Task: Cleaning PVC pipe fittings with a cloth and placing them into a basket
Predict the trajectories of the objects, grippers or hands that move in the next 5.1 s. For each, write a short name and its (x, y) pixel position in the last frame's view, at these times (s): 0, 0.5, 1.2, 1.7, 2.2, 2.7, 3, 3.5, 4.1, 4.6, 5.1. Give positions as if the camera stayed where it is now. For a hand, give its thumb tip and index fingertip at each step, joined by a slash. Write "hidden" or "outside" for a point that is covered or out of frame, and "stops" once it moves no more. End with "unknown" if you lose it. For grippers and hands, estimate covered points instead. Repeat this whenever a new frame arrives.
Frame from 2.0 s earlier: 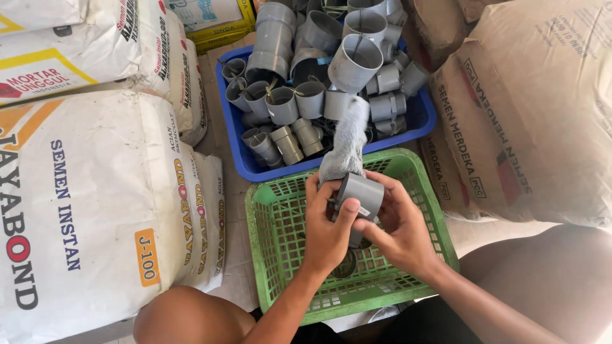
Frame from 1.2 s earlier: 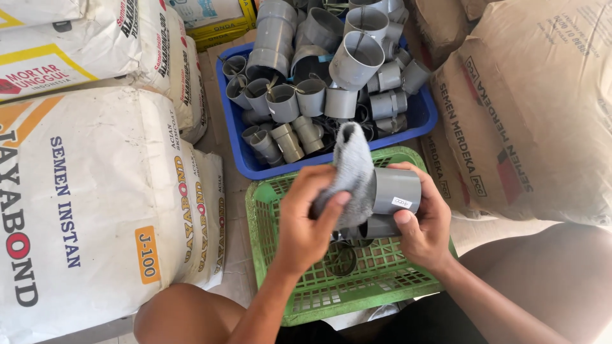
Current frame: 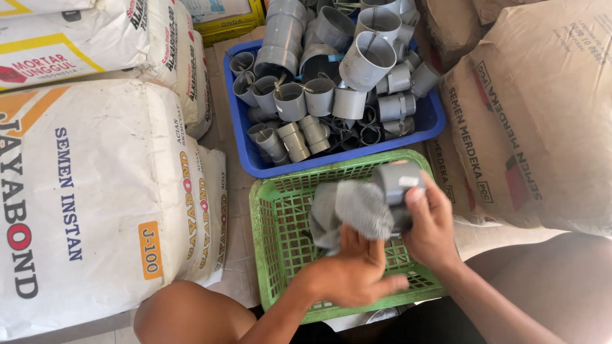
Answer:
tied bunch of gray PVC fittings: (398, 193) (426, 186) (417, 188) (412, 190) (427, 178) (413, 193) (393, 202) (405, 195) (393, 203) (391, 200) (410, 193)
gray cleaning cloth: (350, 212) (372, 196) (370, 207) (357, 186) (379, 200) (372, 199) (355, 211) (341, 172) (356, 203) (359, 200) (370, 189)
left hand: (406, 282)/(383, 212) (383, 221)/(383, 191) (384, 249)/(382, 212) (364, 217)/(355, 169) (376, 233)/(370, 189) (389, 246)/(378, 192) (370, 219)/(362, 179) (355, 207)/(358, 165) (361, 226)/(369, 212) (369, 218)/(383, 195) (394, 236)/(381, 176)
right hand: (414, 190)/(396, 171) (465, 176)/(427, 158) (449, 174)/(411, 168) (442, 184)/(418, 170) (457, 169)/(426, 175) (422, 192)/(408, 157) (408, 205)/(395, 168) (425, 203)/(417, 157) (412, 215)/(398, 169) (397, 216)/(405, 167) (425, 198)/(420, 157)

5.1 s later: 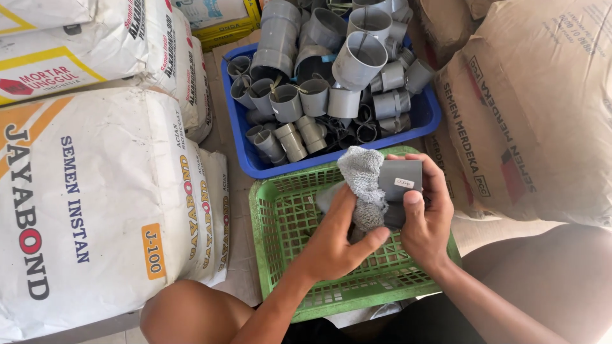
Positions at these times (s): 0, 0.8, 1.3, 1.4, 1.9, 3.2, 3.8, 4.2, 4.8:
tied bunch of gray PVC fittings: (399, 189) (418, 188) (383, 183) (384, 185) (402, 184) (445, 167) (420, 183) (409, 187) (366, 204)
gray cleaning cloth: (361, 187) (367, 200) (361, 211) (360, 206) (346, 182) (372, 195) (344, 178) (361, 194) (350, 167)
left hand: (384, 232)/(371, 174) (400, 252)/(393, 215) (384, 227)/(366, 195) (385, 228)/(365, 197) (366, 214)/(350, 165) (390, 248)/(387, 210) (344, 192)/(344, 174) (382, 219)/(378, 199) (385, 218)/(365, 179)
right hand: (412, 194)/(408, 155) (457, 179)/(413, 157) (404, 186)/(396, 151) (397, 190)/(399, 153) (418, 184)/(406, 157) (488, 157)/(459, 149) (462, 172)/(432, 156) (436, 184)/(415, 148) (376, 199)/(365, 172)

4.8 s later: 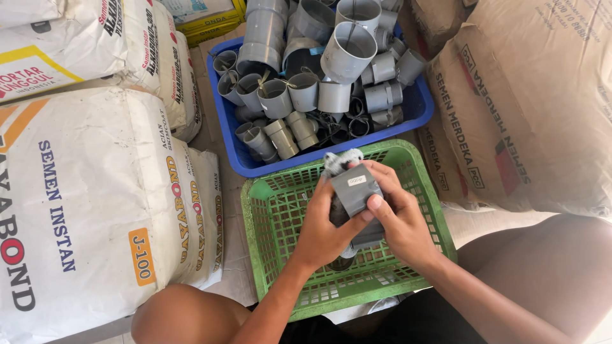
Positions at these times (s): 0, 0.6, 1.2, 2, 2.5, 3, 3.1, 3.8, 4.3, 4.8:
tied bunch of gray PVC fittings: (358, 203) (346, 213) (323, 203) (304, 190) (306, 191) (314, 188) (308, 187) (313, 193) (306, 186) (336, 194)
gray cleaning cloth: (341, 164) (342, 170) (425, 133) (367, 199) (338, 194) (369, 160) (349, 175) (342, 181) (369, 184) (362, 194)
left hand: (377, 216)/(357, 177) (354, 235)/(354, 186) (321, 225)/(334, 171) (295, 193)/(323, 172) (296, 195)/(308, 154) (308, 188)/(314, 162) (303, 191)/(315, 165) (308, 201)/(311, 166) (294, 194)/(315, 162) (341, 203)/(335, 176)
right hand: (368, 197)/(356, 170) (364, 202)/(346, 184) (455, 139)/(462, 120) (384, 190)/(377, 158) (341, 253)/(336, 189) (370, 216)/(375, 158) (355, 234)/(354, 175) (371, 236)/(354, 182) (394, 213)/(386, 161) (379, 236)/(347, 189)

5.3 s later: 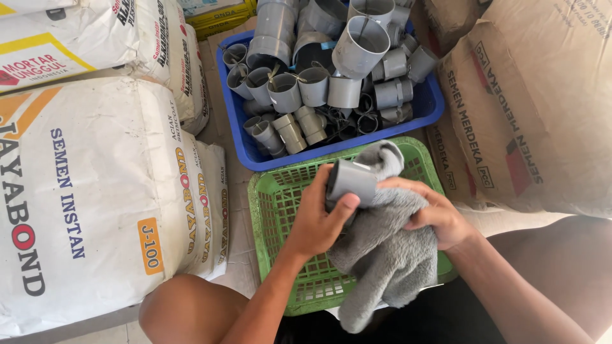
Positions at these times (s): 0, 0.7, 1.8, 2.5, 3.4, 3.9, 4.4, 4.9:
tied bunch of gray PVC fittings: (351, 188) (353, 192) (389, 191) (384, 202) (387, 205) (389, 206) (443, 161) (380, 197)
gray cleaning cloth: (384, 239) (387, 128) (308, 153) (334, 164) (361, 215) (353, 144) (367, 194) (354, 146)
left hand: (357, 197)/(351, 180) (351, 197)/(355, 177) (332, 189)/(324, 153) (356, 212)/(358, 200) (379, 249)/(372, 215) (345, 193)/(351, 150) (371, 239)/(385, 217) (383, 222)/(362, 163)
right hand: (408, 231)/(373, 201) (395, 219)/(397, 139) (367, 206)/(403, 154) (368, 218)/(392, 165) (375, 224)/(385, 176) (377, 226)/(403, 167) (439, 155)/(469, 117) (361, 222)/(387, 166)

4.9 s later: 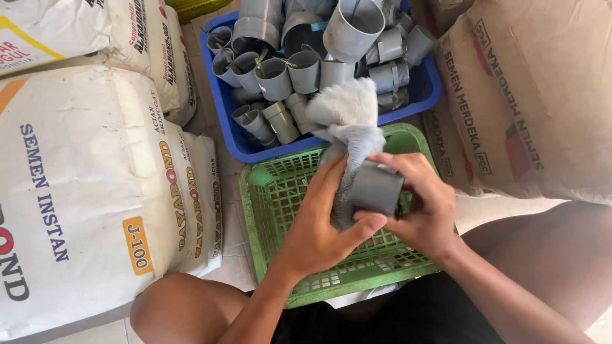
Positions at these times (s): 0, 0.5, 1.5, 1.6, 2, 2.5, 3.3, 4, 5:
tied bunch of gray PVC fittings: (376, 191) (352, 195) (333, 182) (325, 179) (350, 179) (346, 189) (325, 190) (324, 195) (339, 200)
gray cleaning cloth: (348, 139) (348, 147) (399, 171) (372, 190) (380, 182) (396, 208) (430, 178) (393, 174) (373, 228)
left hand: (380, 220)/(357, 155) (374, 208)/(341, 186) (331, 179)/(339, 161) (324, 177)/(335, 167) (362, 191)/(355, 169) (362, 209)/(336, 157) (336, 204)/(327, 163) (302, 190)/(319, 155) (334, 194)/(338, 170)
right hand: (357, 218)/(383, 158) (371, 221)/(367, 153) (387, 196)/(416, 168) (366, 210)/(378, 192) (377, 197)/(364, 180) (396, 201)/(388, 182) (448, 188)/(452, 139) (406, 185)/(400, 148) (379, 240)/(353, 230)

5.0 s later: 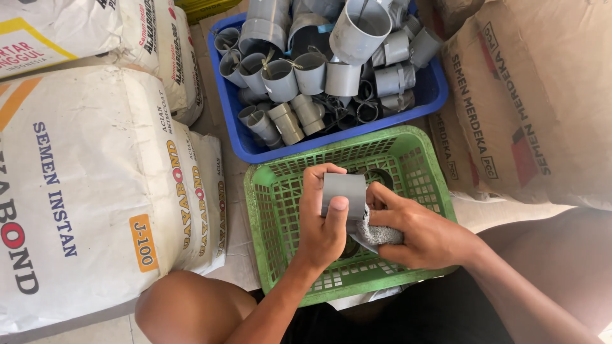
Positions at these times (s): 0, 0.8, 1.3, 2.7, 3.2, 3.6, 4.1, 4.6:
tied bunch of gray PVC fittings: (343, 203) (336, 202) (360, 214) (390, 195) (402, 189) (390, 196) (387, 191) (416, 164)
gray cleaning cloth: (377, 231) (370, 218) (374, 160) (320, 169) (316, 190) (349, 218) (323, 190) (358, 189)
left hand: (338, 197)/(343, 173) (327, 192)/(338, 173) (352, 203)/(350, 179) (320, 192)/(308, 143) (326, 199)/(316, 155) (373, 231)/(377, 208) (298, 158)/(300, 151) (343, 172)/(350, 154)
right hand: (383, 244)/(357, 234) (385, 246)/(369, 231) (404, 199)/(392, 169) (380, 224)/(403, 157) (406, 218)/(417, 146) (391, 225)/(393, 156) (386, 210)/(394, 145) (432, 165)/(428, 117)

